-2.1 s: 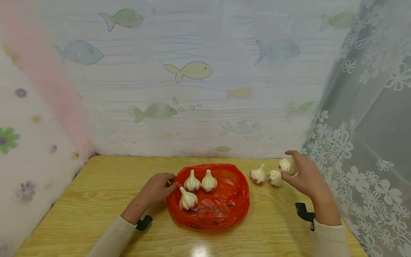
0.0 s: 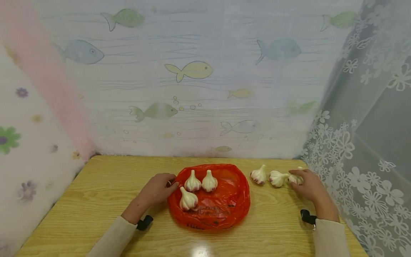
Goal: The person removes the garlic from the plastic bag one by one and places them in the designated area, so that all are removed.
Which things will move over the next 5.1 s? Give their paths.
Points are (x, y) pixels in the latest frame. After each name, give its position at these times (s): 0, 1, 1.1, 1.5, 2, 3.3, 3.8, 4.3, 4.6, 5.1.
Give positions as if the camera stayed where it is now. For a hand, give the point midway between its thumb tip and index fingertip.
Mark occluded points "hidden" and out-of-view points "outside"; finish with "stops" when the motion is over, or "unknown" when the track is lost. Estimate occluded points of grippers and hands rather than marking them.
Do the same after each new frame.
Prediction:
right hand: (288, 178) (288, 176) (289, 174) (290, 170) (282, 164) (237, 173) (224, 177) (210, 178) (203, 180) (192, 181)

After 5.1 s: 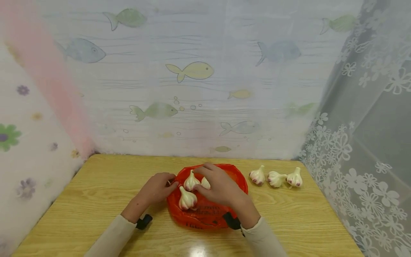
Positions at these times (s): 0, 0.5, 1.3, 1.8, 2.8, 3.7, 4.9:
white garlic bulb: (187, 200) (187, 200) (187, 200) (187, 200) (188, 199) (192, 192) (202, 188)
right hand: (191, 181) (182, 182) (180, 189) (180, 195) (180, 197) (186, 195) (195, 190)

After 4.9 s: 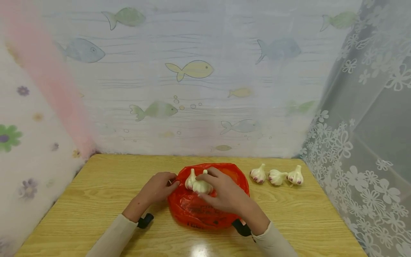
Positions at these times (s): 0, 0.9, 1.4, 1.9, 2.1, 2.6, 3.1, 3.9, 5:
white garlic bulb: (202, 186) (224, 178) (240, 173) (253, 171) (256, 171) (260, 176) (261, 185) (262, 188) (262, 189)
right hand: (196, 189) (218, 181) (235, 175) (247, 173) (251, 173) (254, 179) (255, 187) (256, 189) (255, 178)

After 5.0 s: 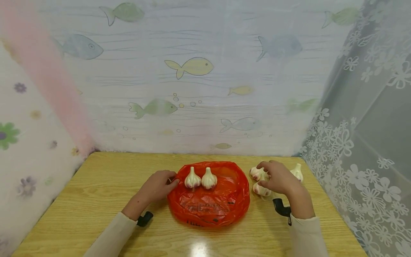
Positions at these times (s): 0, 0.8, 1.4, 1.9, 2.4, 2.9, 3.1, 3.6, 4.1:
right hand: (255, 176) (235, 168) (224, 169) (213, 171) (208, 174) (204, 175) (205, 178) (205, 186) (207, 185)

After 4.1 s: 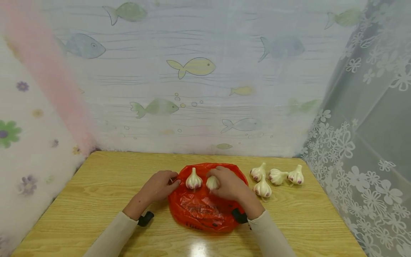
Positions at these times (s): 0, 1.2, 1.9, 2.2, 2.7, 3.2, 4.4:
white garlic bulb: (213, 183) (229, 175) (241, 172) (249, 171) (260, 172) (270, 175) (280, 187)
right hand: (207, 185) (221, 177) (234, 174) (242, 173) (253, 172) (263, 175) (275, 187)

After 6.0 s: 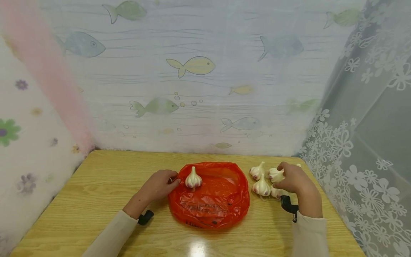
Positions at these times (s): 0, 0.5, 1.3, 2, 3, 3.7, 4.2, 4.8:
right hand: (273, 177) (261, 168) (231, 164) (201, 165) (190, 179) (189, 187) (189, 187) (187, 182)

